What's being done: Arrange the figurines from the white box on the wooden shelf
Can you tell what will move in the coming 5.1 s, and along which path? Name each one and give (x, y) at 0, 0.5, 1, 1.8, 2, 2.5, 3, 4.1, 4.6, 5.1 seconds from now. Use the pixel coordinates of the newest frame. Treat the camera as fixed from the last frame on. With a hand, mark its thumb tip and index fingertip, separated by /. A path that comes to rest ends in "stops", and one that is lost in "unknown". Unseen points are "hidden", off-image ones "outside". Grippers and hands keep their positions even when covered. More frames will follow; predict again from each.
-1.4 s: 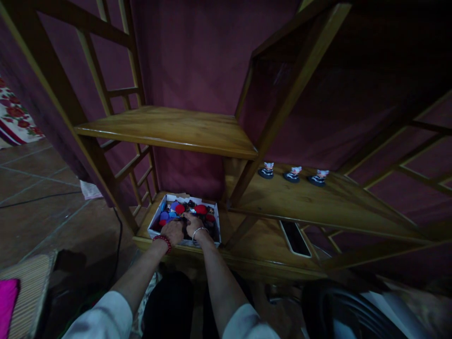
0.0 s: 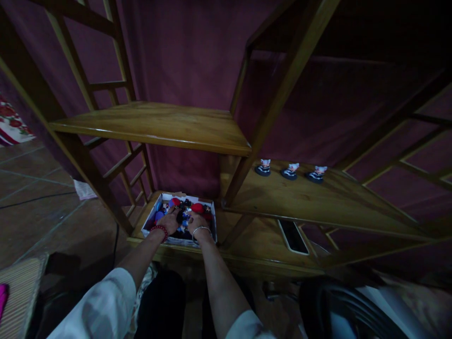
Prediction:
left hand: (178, 224)/(181, 210) (178, 219)/(184, 208) (177, 218)/(185, 210) (179, 222)/(185, 217) (180, 223)/(185, 216) (162, 217)/(171, 215) unknown
right hand: (191, 221)/(187, 215) (190, 223)/(187, 220) (190, 223)/(188, 220) (192, 221)/(189, 219) (190, 222)/(187, 220) (188, 221)/(183, 220) (187, 226)/(183, 226) (184, 227)/(181, 226) (184, 228)/(180, 226) (177, 234)/(172, 222)

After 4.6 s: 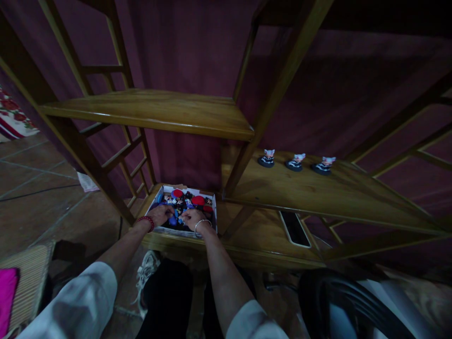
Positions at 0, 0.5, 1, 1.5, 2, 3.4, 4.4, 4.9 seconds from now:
left hand: (171, 215)/(174, 215) (173, 213)/(174, 214) (171, 213)/(176, 215) (170, 213)/(175, 214) (169, 211)/(174, 210) (172, 209)/(178, 206) (178, 212)/(183, 212) (188, 213)/(193, 207)
right hand: (185, 219)/(181, 217) (178, 225)/(173, 213) (180, 215)/(179, 217) (184, 212)/(186, 216) (190, 214)/(187, 214) (195, 216)/(192, 211) (196, 213)/(194, 208) (200, 212)/(197, 207)

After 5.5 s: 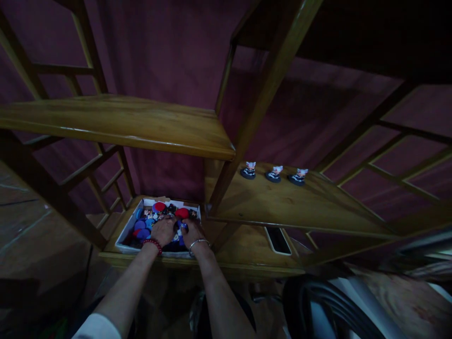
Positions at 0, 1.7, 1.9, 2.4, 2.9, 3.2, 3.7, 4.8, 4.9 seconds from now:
small figurine with a purple base: (184, 227) (174, 220) (173, 219) (177, 219) (177, 218) stops
left hand: (174, 226)/(179, 218) (168, 220)/(167, 220) (165, 218)/(164, 218) (170, 218)/(169, 218) (170, 218)/(172, 213) stops
right hand: (183, 228)/(181, 221) (177, 222)/(176, 214) (175, 220)/(174, 212) (178, 218)/(179, 211) stops

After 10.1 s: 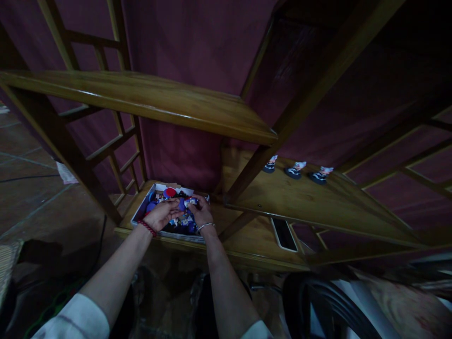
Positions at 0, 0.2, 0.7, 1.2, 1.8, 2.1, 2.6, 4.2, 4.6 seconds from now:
right hand: (189, 204)/(192, 197) (188, 204)/(191, 197) (188, 204)/(191, 198) (188, 203)/(191, 199) (187, 203)/(191, 200) (187, 203)/(191, 199) (187, 203)/(190, 199) (185, 209)/(182, 199) (183, 210)/(179, 199)

